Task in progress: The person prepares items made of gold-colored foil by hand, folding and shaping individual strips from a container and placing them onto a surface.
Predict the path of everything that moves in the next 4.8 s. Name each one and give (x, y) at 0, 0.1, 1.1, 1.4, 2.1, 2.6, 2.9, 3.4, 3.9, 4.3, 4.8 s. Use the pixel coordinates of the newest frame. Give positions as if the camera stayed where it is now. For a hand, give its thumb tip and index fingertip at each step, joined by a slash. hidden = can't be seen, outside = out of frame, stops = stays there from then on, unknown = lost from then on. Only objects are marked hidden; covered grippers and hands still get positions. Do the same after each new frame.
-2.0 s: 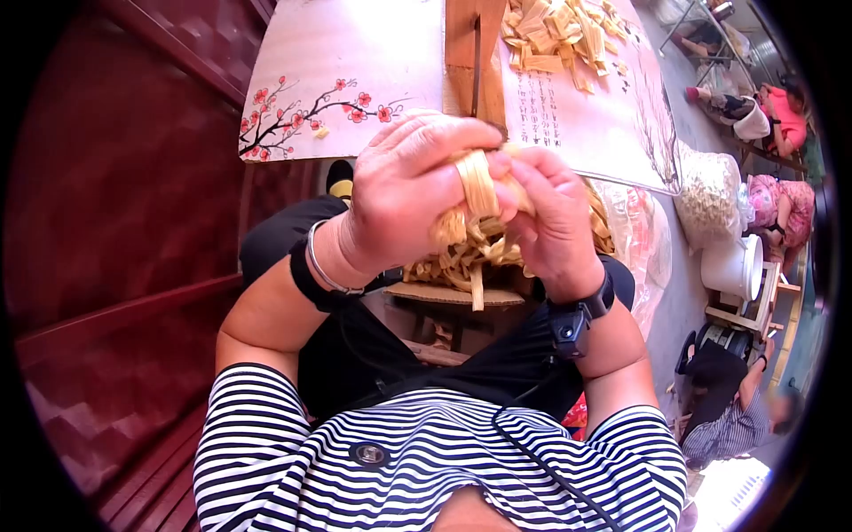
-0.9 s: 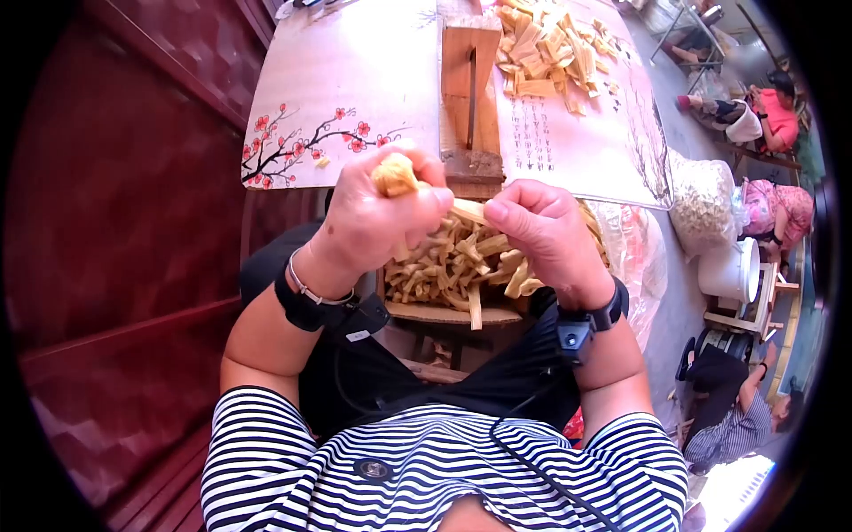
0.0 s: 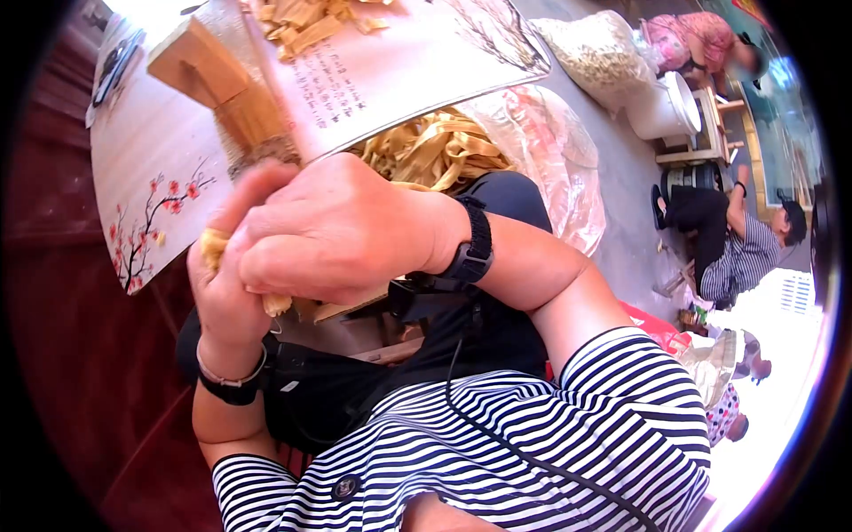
golden strip: (263, 129) (261, 139) (249, 225) (245, 252) (226, 144) (229, 178) (331, 311) (241, 235) (249, 218) (210, 229) (233, 177)
bunch of golden knots: (216, 249) (209, 256) (259, 259) (170, 274) (157, 189) (182, 249) (316, 315) (245, 288) (247, 264) (122, 263) (169, 218)
left hand: (236, 218)/(267, 186) (253, 224)/(281, 200) (268, 248)/(260, 224) (194, 245)/(207, 248) (187, 167)/(192, 156) (201, 206)/(200, 169) (358, 361)/(363, 351) (253, 242)/(220, 213) (243, 236)/(246, 222) (154, 241)/(167, 216) (196, 191)/(194, 183)
right hand: (264, 262)/(265, 249) (284, 272)/(277, 262) (258, 240)/(270, 232) (258, 228)/(292, 268) (269, 122)/(281, 114) (258, 188)/(265, 173) (263, 231)/(279, 219) (249, 204)/(241, 201) (253, 219)/(280, 228) (258, 187)/(300, 252) (265, 152)/(284, 157)

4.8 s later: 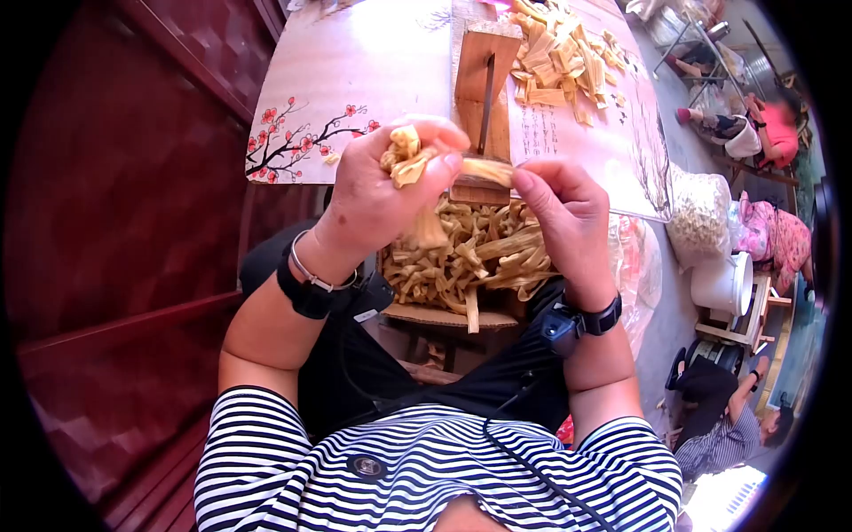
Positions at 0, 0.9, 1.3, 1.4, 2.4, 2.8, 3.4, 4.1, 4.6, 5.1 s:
golden strip: (485, 170) (503, 239) (508, 259) (514, 267) (483, 220) (483, 251) (445, 173) (473, 214) (467, 193) (488, 129)
bunch of golden knots: (406, 156) (474, 255) (469, 284) (473, 298) (471, 261) (470, 270) (368, 151) (364, 171) (418, 181) (418, 125)
left hand: (454, 158)/(453, 149) (507, 268)/(494, 283) (494, 273)/(527, 253) (486, 272)/(524, 255) (471, 225)/(468, 209) (475, 225)/(476, 218) (415, 145)/(435, 153) (423, 174)/(437, 189) (468, 198)/(477, 179) (461, 126)/(466, 116)
right hand: (518, 172)/(519, 183) (513, 227)/(514, 223) (488, 230)/(484, 244) (489, 252)/(482, 262) (491, 215)/(471, 220) (495, 196)/(463, 220) (484, 211)/(477, 209) (532, 215)/(515, 261) (507, 193)/(504, 240) (514, 132)/(506, 129)

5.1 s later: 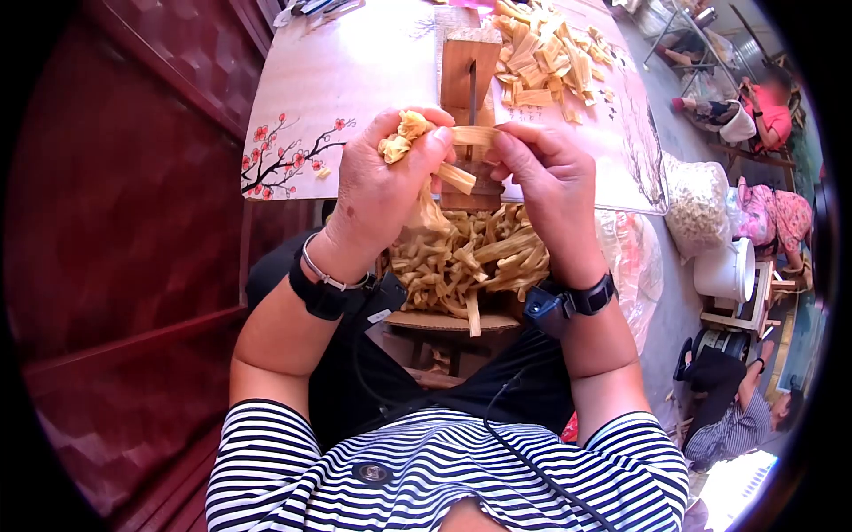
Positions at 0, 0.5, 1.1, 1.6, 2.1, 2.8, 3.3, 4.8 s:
golden strip: (473, 136) (514, 132) hidden hidden hidden hidden hidden hidden
bunch of golden knots: (403, 137) (403, 155) hidden hidden hidden hidden hidden hidden
long golden strip: hidden hidden hidden (554, 232) (617, 249) (524, 303) (534, 242) (479, 201)
left hand: (445, 136)/(450, 124) (441, 149)/(429, 144) (445, 254)/(460, 221) (441, 261)/(456, 236) (504, 275)/(505, 272) (444, 273)/(466, 256) (511, 174)/(548, 150) (485, 204)/(488, 177)
right hand: (499, 137)/(492, 134) (528, 127)/(525, 128) (574, 231)/(562, 217) (563, 236)/(567, 228) (775, 360)/(735, 355) (576, 263)/(571, 244) (547, 235)/(507, 246) (509, 194)/(503, 187)

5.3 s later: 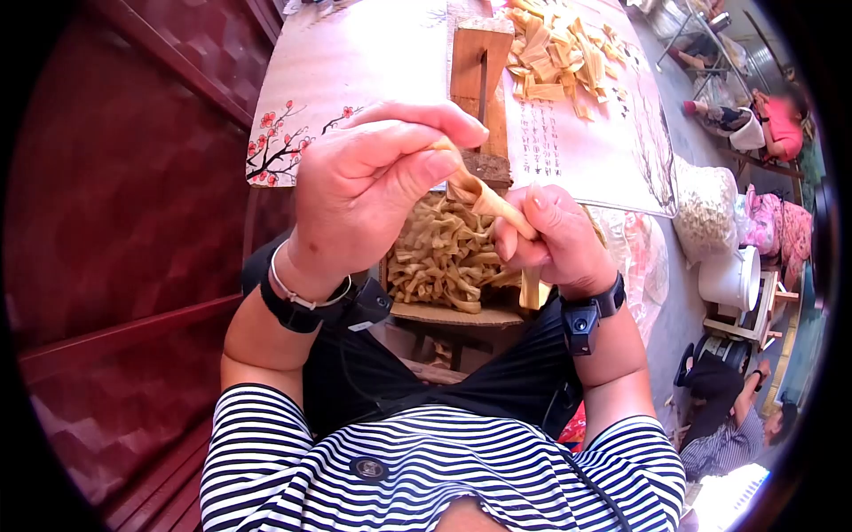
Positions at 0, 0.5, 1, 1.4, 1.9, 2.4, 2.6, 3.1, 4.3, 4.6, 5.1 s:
long golden strip: (479, 196) (477, 164) (486, 146) (520, 319) (467, 205) (478, 194) (458, 204) (483, 161) (478, 254) (463, 184) (459, 194)
bunch of golden knots: hidden hidden (417, 176) (474, 330) (442, 249) (453, 245) (345, 165) (399, 145) (454, 294) (445, 228) (332, 178)
left hand: (455, 167)/(452, 146) (441, 146)/(438, 140) (450, 135)/(456, 125) (512, 383)/(515, 365) (491, 223)/(486, 181) (475, 208)/(476, 199) (414, 138)/(428, 151) (452, 146)/(450, 138) (506, 273)/(501, 230) (478, 202)/(468, 168) (407, 149)/(423, 146)
right hand: (525, 188)/(503, 252) (516, 163)/(514, 175) (505, 162)/(520, 158) (541, 219)/(544, 223) (502, 185)/(501, 186) (479, 201)/(479, 231) (508, 204)/(494, 270) (522, 151)/(520, 163) (461, 233)/(449, 251) (498, 192)/(489, 184) (503, 195)/(485, 248)

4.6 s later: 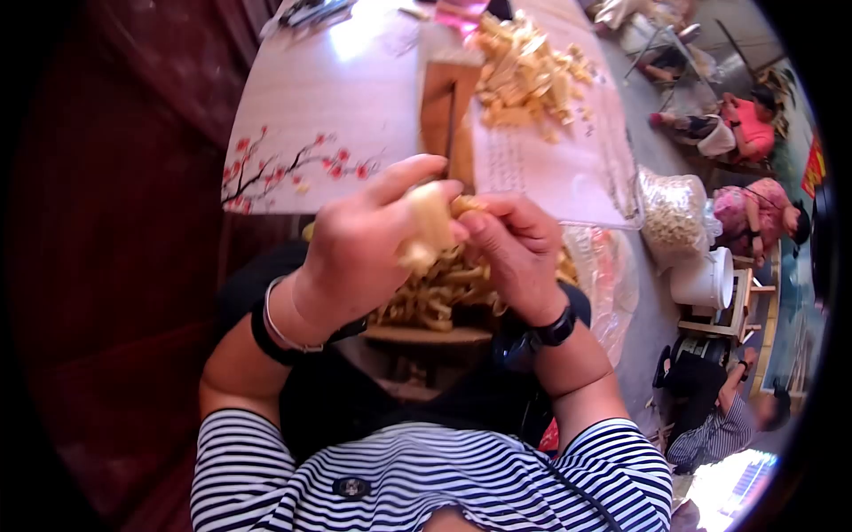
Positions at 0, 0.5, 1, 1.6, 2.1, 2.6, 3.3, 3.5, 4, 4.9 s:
long golden strip: (433, 213) (429, 224) (443, 195) (448, 227) (451, 256) (431, 225) (438, 243) (445, 185) (449, 185) (429, 234)
bunch of golden knots: (417, 255) (311, 212) (350, 180) (402, 254) (422, 292) (427, 267) (379, 207) (361, 169) (371, 203) (412, 281)
left hand: (447, 230)/(438, 198) (381, 185)/(395, 180) (409, 182)/(409, 177) (447, 221)/(461, 204) (453, 276)/(459, 234) (427, 242)/(429, 224) (432, 239)/(430, 230) (413, 177)/(408, 173) (422, 180)/(430, 169) (452, 244)/(429, 222)
right hand: (466, 219)/(457, 212) (470, 222)/(455, 272) (475, 200)/(474, 207) (448, 246)/(468, 239) (457, 249)/(434, 254) (429, 247)/(437, 231) (444, 233)/(441, 267) (481, 183)/(485, 193) (457, 202)/(474, 199) (451, 216)/(439, 206)

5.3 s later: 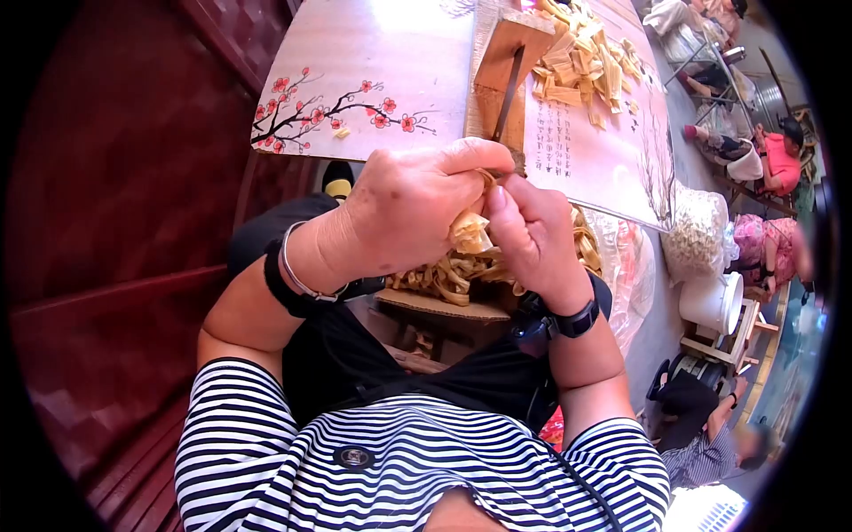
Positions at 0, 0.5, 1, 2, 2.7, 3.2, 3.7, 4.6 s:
long golden strip: (485, 182) (488, 197) (507, 131) (503, 286) (489, 174) (485, 208) (481, 185) (503, 200)
bunch of golden knots: (470, 233) (434, 156) (431, 113) hidden hidden hidden hidden hidden
left hand: (480, 205)/(473, 193) (493, 196)/(495, 162) (480, 124)/(479, 121) (509, 328)/(509, 319) (501, 190)/(491, 155) (475, 171)/(479, 177) (474, 173)/(468, 164) (502, 208)/(484, 244)
right hand: (483, 198)/(484, 208) (514, 178)/(499, 210) (538, 140)/(546, 139) (502, 219)/(510, 202) (522, 169)/(517, 177) (500, 186)/(485, 232) (507, 188)/(504, 197) (481, 242)/(520, 224)

